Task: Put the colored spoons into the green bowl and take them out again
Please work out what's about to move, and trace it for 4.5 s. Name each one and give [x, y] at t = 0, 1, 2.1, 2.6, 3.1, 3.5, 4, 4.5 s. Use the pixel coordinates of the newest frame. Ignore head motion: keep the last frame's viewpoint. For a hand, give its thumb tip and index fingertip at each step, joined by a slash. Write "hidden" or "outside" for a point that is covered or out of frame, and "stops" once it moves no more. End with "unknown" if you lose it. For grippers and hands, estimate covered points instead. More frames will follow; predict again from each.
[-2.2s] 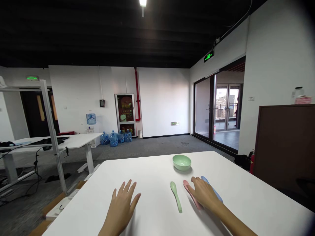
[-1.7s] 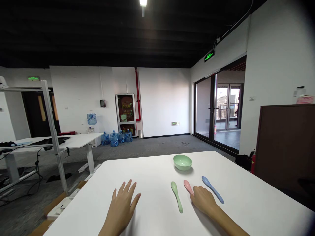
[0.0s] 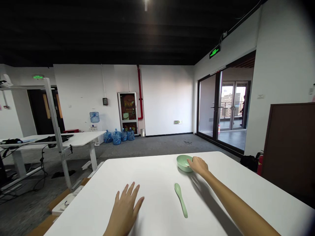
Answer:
pink spoon: [188, 166] [190, 167] [190, 167] [191, 165] [193, 162] [194, 160] [221, 180] hidden
right hand: [189, 159]/[193, 163] [195, 194]/[196, 185] [193, 175]/[192, 171] [188, 163]/[191, 163] [187, 166]/[190, 163] [198, 162]/[200, 168] [225, 183]/[229, 194] unknown

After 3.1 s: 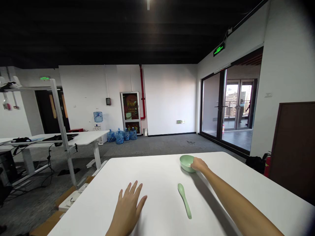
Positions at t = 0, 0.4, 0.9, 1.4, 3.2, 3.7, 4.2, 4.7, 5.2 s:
pink spoon: [196, 162] [198, 160] [226, 181] hidden [239, 198] stops
blue spoon: [225, 194] [225, 194] [225, 194] [225, 194] [214, 186] [208, 189] [202, 192] stops
right hand: [190, 166]/[193, 163] [201, 162]/[204, 168] [230, 184]/[234, 195] unknown

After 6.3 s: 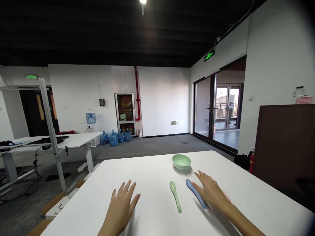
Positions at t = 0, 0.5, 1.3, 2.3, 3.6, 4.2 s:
pink spoon: [226, 196] [221, 190] [213, 181] [182, 164] stops
right hand: [194, 184]/[195, 174] [206, 179]/[206, 177] [216, 182]/[218, 190] [180, 163]/[187, 161] [195, 170]/[197, 164] [200, 189]/[201, 179]

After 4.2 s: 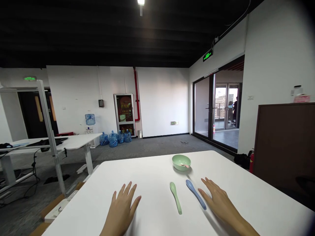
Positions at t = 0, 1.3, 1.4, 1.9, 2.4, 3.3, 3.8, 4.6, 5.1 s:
pink spoon: [185, 165] [185, 165] [185, 165] [183, 161] [182, 157] [180, 187] [181, 189] [181, 192] [181, 192]
right hand: [200, 189]/[201, 180] [191, 167]/[193, 167] [188, 163]/[190, 164] [183, 165]/[186, 161] [181, 156]/[186, 160] [188, 194]/[188, 201] [188, 196]/[187, 202] [183, 190]/[184, 197] [181, 195]/[178, 194]

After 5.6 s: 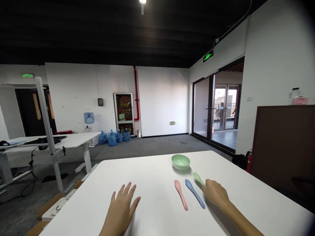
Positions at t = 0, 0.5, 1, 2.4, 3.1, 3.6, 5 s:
green spoon: [200, 181] [205, 185] [205, 185] [209, 189] stops
right hand: [206, 185]/[207, 191] [211, 189]/[212, 194] [211, 189]/[213, 194] [184, 187]/[184, 180] [183, 182]/[186, 190] [185, 195]/[183, 200] [181, 164]/[184, 162]

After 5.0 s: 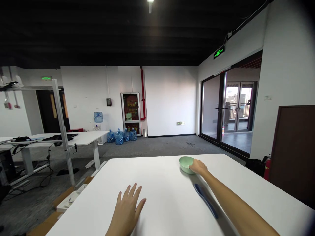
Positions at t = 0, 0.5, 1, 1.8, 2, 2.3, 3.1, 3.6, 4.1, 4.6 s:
pink spoon: hidden hidden [193, 170] [193, 170] [193, 170] [193, 170] [192, 164] [192, 161] [204, 180] [207, 190]
right hand: [190, 166]/[192, 165] [191, 162]/[195, 166] [199, 179]/[200, 171] [203, 194]/[204, 185] [203, 193]/[204, 185] [196, 173]/[197, 172] [191, 168]/[193, 164] [194, 162]/[196, 169] [209, 186]/[213, 196] [210, 188]/[212, 196]

